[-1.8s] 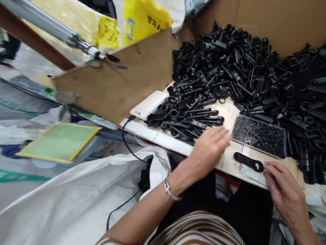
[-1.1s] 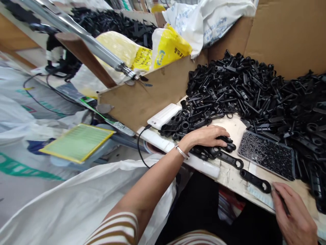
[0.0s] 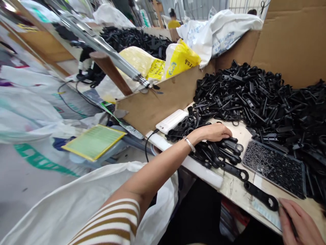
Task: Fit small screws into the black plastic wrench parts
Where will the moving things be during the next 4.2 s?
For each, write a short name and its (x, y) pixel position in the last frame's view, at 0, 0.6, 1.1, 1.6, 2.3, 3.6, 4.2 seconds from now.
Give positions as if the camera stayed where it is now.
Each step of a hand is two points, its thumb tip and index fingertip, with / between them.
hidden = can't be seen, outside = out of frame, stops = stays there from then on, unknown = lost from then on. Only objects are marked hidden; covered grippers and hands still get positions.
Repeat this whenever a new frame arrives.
left hand: (228, 136)/(232, 140) (210, 117)/(209, 114) (205, 126)/(212, 125) (214, 108)/(221, 103) (230, 102)/(233, 99) (225, 110)/(226, 111) (231, 125)/(235, 126)

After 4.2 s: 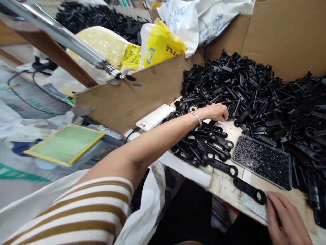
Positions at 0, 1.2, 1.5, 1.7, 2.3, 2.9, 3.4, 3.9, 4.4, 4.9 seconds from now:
left hand: (221, 121)/(226, 122) (231, 105)/(239, 99) (231, 103)/(238, 95) (226, 95)/(232, 89) (218, 97)/(223, 85) (191, 129)/(189, 132) (204, 113)/(206, 115) (202, 113)/(206, 117) (199, 113)/(207, 117) (189, 109)/(194, 112)

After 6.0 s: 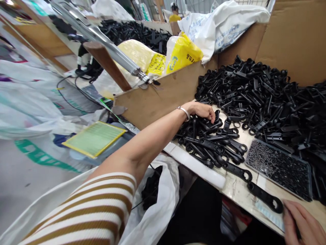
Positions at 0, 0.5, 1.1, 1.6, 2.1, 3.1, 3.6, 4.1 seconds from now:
black plastic wrench part: (265, 197) (265, 197) (265, 197) (265, 197) (265, 197) (272, 200) (269, 199) (270, 202)
left hand: (210, 120)/(213, 124) (225, 116)/(221, 110) (217, 120)/(221, 118) (212, 125)/(221, 126) unknown
right hand: (285, 209)/(287, 202) (285, 208)/(288, 202) (285, 208)/(284, 202) (284, 211)/(285, 201) (292, 213)/(287, 203) (282, 211)/(274, 206) (284, 217)/(286, 225) (287, 215)/(280, 217)

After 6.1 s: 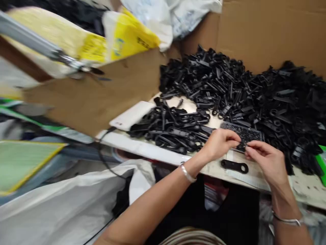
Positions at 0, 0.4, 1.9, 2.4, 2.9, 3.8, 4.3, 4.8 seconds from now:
left hand: (239, 143)/(241, 143) (245, 158)/(244, 151) unknown
right hand: (247, 148)/(248, 145) (246, 158)/(247, 159) unknown

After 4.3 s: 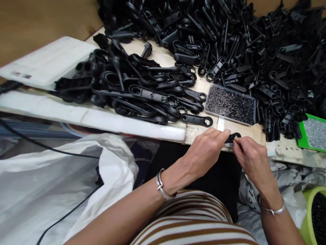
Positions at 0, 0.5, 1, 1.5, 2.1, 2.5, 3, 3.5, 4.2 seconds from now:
black plastic wrench part: (229, 138) (228, 138) (230, 139) (228, 140) (235, 138) (234, 140) (244, 140) hidden hidden
black plastic wrench part: (197, 120) (197, 120) (197, 120) (197, 120) (197, 120) (197, 120) (197, 120) (198, 121) (217, 135)
left hand: (219, 142)/(227, 138) (222, 142)/(227, 140) (221, 142)/(227, 142) (220, 141)/(227, 137) (230, 145)/(236, 144) (230, 146)/(235, 142) (235, 151)/(240, 147) (192, 122)/(197, 127) (216, 138)/(214, 141)
right hand: (237, 143)/(233, 148) (236, 139)/(236, 148) (241, 142)/(237, 145) (234, 141)/(231, 144) (241, 140)/(243, 132) (242, 138)/(239, 131) (254, 134)/(249, 126) (291, 98)/(296, 87) (250, 140)/(246, 136)

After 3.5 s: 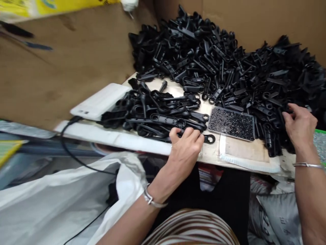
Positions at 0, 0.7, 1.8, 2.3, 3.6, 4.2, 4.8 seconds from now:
black plastic wrench part: (202, 138) (220, 151) (219, 152) (220, 151) (219, 150) hidden hidden
left hand: (196, 140)/(201, 144) (217, 154)/(216, 157) (219, 158)/(216, 161) (221, 156)/(218, 159) unknown
right hand: (286, 113)/(289, 103) (250, 155)/(247, 150) (230, 159)/(231, 164) (241, 151)/(236, 152) (245, 134)/(244, 132) (239, 152)/(239, 152) (238, 152)/(236, 152)

